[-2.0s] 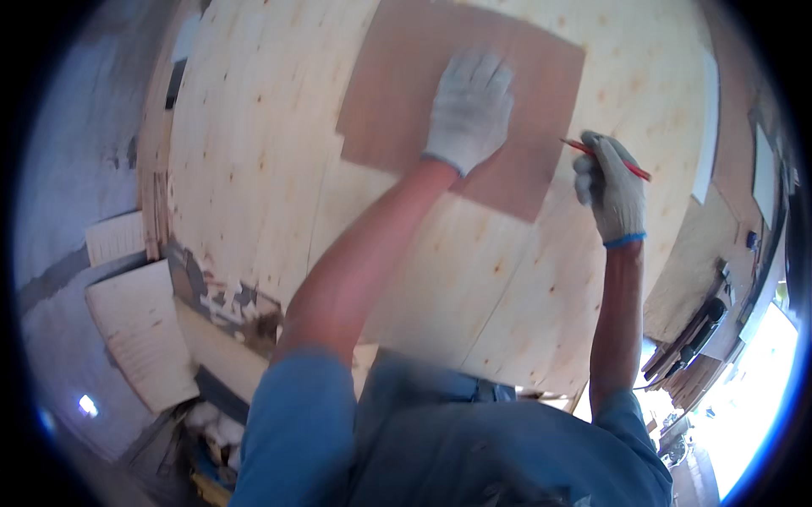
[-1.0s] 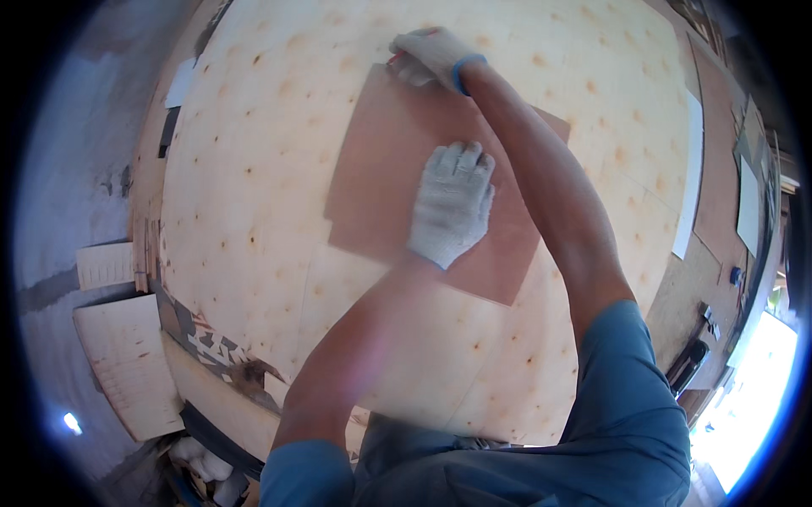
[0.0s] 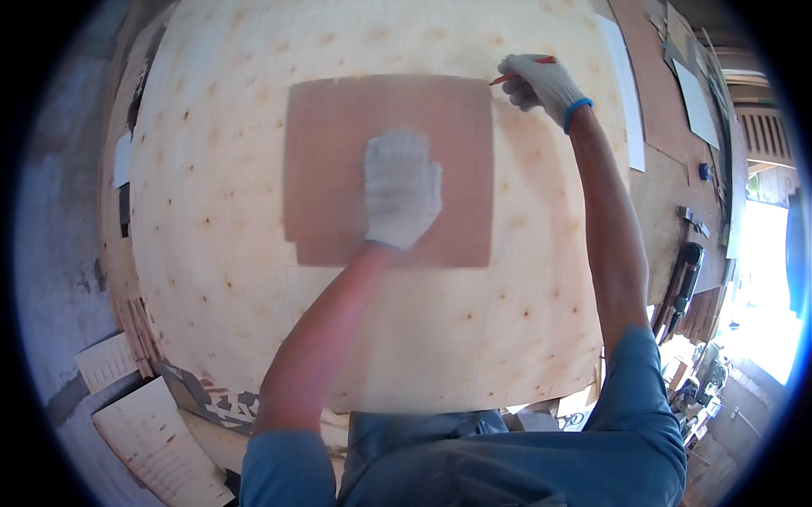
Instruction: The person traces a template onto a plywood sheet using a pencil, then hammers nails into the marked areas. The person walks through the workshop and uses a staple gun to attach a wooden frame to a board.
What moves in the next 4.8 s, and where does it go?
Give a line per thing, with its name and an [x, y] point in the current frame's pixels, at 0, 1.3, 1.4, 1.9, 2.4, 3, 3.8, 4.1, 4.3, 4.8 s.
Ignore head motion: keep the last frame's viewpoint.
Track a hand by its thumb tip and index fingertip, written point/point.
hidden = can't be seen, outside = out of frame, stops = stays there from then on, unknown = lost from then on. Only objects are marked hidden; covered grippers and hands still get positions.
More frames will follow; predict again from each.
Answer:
red pencil: [521, 71] [289, 248] [290, 260] [370, 308] [300, 279] [298, 296] [307, 301] [359, 301] [441, 300] [541, 268]
left hand: [431, 168]/[422, 141] [448, 169]/[438, 162] [454, 169]/[445, 163] [424, 174]/[430, 168] [422, 167]/[432, 156] [415, 167]/[425, 160] [422, 160]/[437, 152] [414, 170]/[429, 157] [410, 170]/[427, 161] [404, 159]/[415, 145]
right hand: [505, 59]/[503, 73] [279, 244]/[283, 236] [279, 261]/[281, 249] [376, 300]/[367, 276] [298, 279]/[292, 260] [290, 297]/[286, 280] [300, 309]/[295, 284] [348, 291]/[340, 282] [438, 287]/[423, 279] [535, 252]/[536, 237]

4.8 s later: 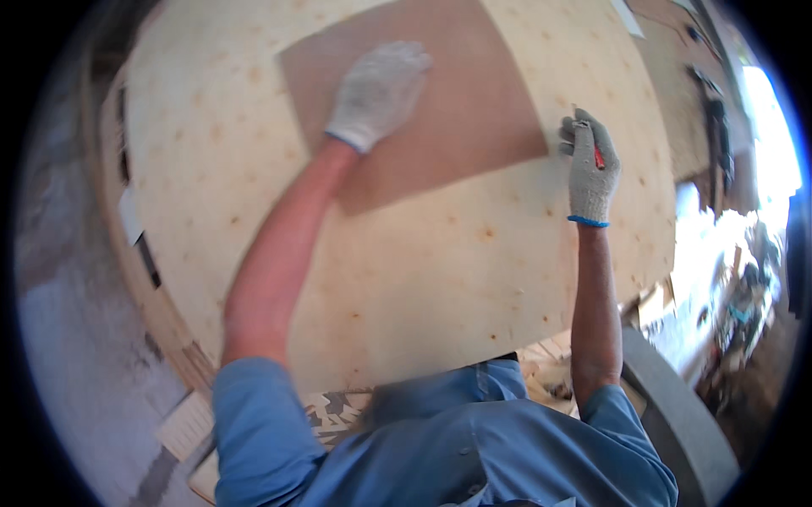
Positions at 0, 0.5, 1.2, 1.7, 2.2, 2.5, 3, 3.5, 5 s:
reddish-brown notched template board: [412, 99] [379, 101] [237, 180] [235, 178] [244, 174] [246, 174] [250, 178] [252, 179] [260, 195]
red pencil: [591, 142] [513, 87] [322, 162] [320, 217] [332, 217] [335, 218] [353, 230] [350, 235] [364, 227]
left hand: [418, 78]/[423, 62] [319, 156]/[302, 143] [193, 239]/[186, 228] [195, 252]/[191, 236] [201, 255]/[196, 234] [200, 254]/[196, 234] [195, 252]/[190, 232] [197, 254]/[193, 233] [203, 248]/[196, 229]
right hand: [579, 126]/[574, 115] [491, 79]/[491, 67] [305, 164]/[307, 145] [313, 223]/[308, 201] [327, 219]/[321, 197] [329, 223]/[327, 201] [347, 227]/[343, 208] [344, 231]/[337, 215] [349, 218]/[353, 201]

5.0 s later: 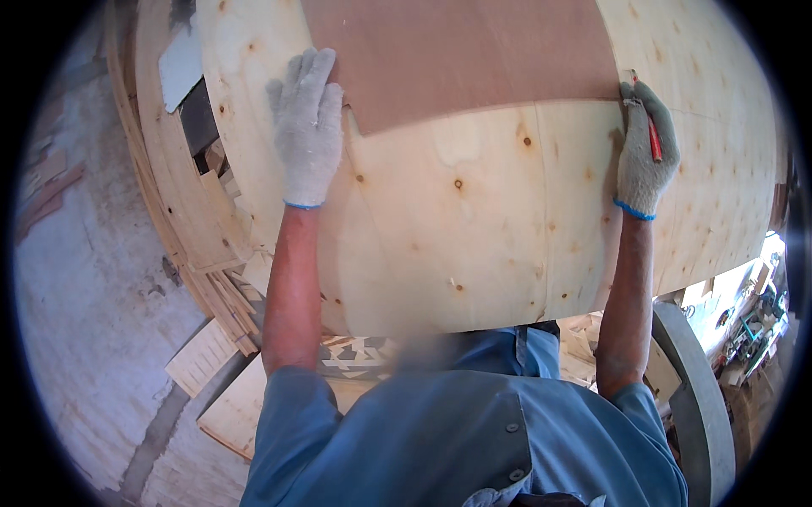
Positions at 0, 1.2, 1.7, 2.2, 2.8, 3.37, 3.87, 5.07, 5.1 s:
reddish-brown notched template board: [463, 35] [450, 1] [451, 4] [453, 2] [456, 12] stops
red pencil: [648, 120] [625, 128] [626, 132] [633, 133] outside outside [651, 90] [429, 136] [429, 137]
left hand: [334, 90]/[330, 57] [316, 95]/[305, 67] [316, 98]/[309, 72] [322, 92]/[313, 68] [511, 17]/outside [505, 18]/outside [509, 4]/outside outside outside
right hand: [634, 104]/[637, 88] [609, 134]/[629, 104] [610, 135]/[628, 104] [619, 136]/[635, 110] outside outside [631, 67]/[622, 57] [405, 121]/[391, 135] [404, 122]/[390, 137]

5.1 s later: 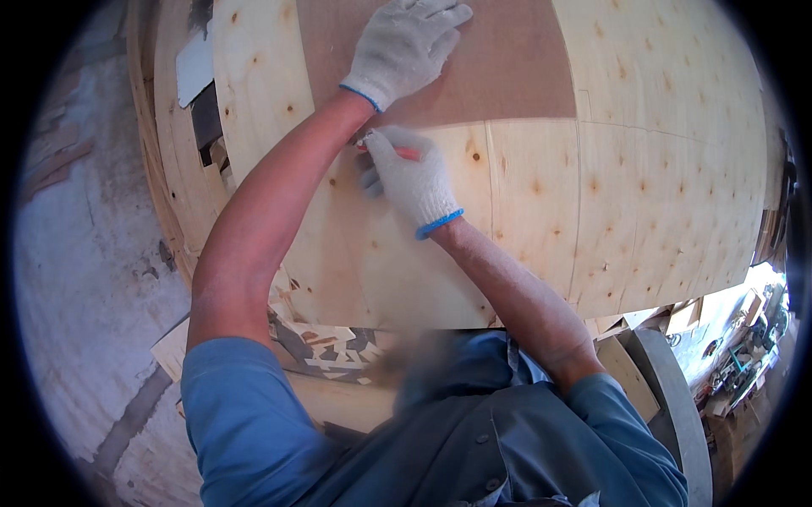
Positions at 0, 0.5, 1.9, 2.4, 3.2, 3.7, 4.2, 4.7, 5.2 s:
red pencil: [391, 150] [401, 196] [376, 179] [618, 168] outside outside outside outside outside
left hand: [453, 28]/[459, 10] [446, 25]/[446, 21] [446, 21]/[456, 7] [439, 26]/[448, 6] [434, 18]/outside [432, 23]/outside [434, 19]/outside [427, 23]/outside [429, 9]/outside
right hand: [369, 136]/[359, 147] [381, 198]/[376, 176] [360, 178]/[357, 164] [599, 147]/[590, 133] outside outside outside outside outside

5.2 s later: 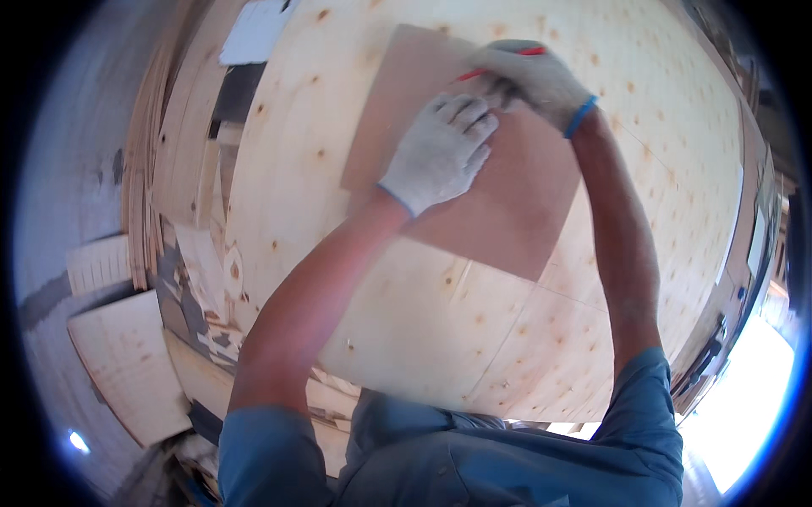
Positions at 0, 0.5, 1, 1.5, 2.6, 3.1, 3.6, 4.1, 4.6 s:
reddish-brown notched template board: [467, 152] [467, 152] [467, 152] [467, 152] [467, 152] [467, 152] [480, 144] [469, 137] [442, 308]
red pencil: [502, 63] [340, 135] [358, 37] [535, 139] [361, 236] [346, 283] [505, 319] [546, 279] [520, 392]
left hand: [486, 142]/[488, 118] [481, 139]/[479, 131] [483, 142]/[488, 125] [482, 148]/[486, 125] [460, 129]/[461, 128] [470, 128]/[477, 126] [414, 120]/[425, 98] [363, 200]/[357, 175] [335, 354]/[337, 336]
right hand: [485, 58]/[476, 73] [317, 154]/[342, 163] [343, 65]/[367, 75] [549, 116]/[519, 116] [351, 218]/[357, 202] [338, 260]/[346, 255] [532, 280]/[522, 269] [551, 245]/[546, 242] [518, 371]/[501, 375]

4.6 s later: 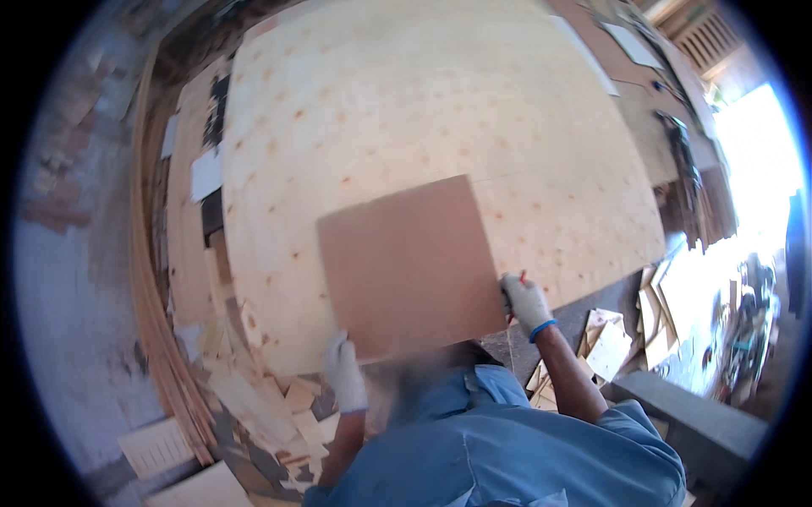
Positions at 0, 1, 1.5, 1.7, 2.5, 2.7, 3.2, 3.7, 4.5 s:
reddish-brown notched template board: [409, 269] [615, 215] [646, 81] stops
red pencil: [519, 286] [660, 263] [672, 124] [657, 120] stops
large pale plywood sheet: [425, 158] [423, 142] [432, 159] [435, 161] [431, 199] [440, 183] [436, 196] [433, 191] [435, 166]
left hand: [347, 347]/[344, 336] [510, 321]/[514, 317] [523, 303]/[521, 297] [532, 303]/[526, 297] [544, 310]/[540, 300] [541, 313]/[541, 305] [550, 303]/[551, 304] [556, 299]/[560, 299] [544, 302]/[547, 297]
right hand: [507, 277]/[499, 293] [641, 253]/[631, 255] [665, 103]/[661, 109] [661, 113]/[656, 117] [674, 154]/[679, 144] [673, 165]/[677, 156] [649, 230]/[644, 224] [650, 225]/[643, 223] [651, 248]/[640, 248]

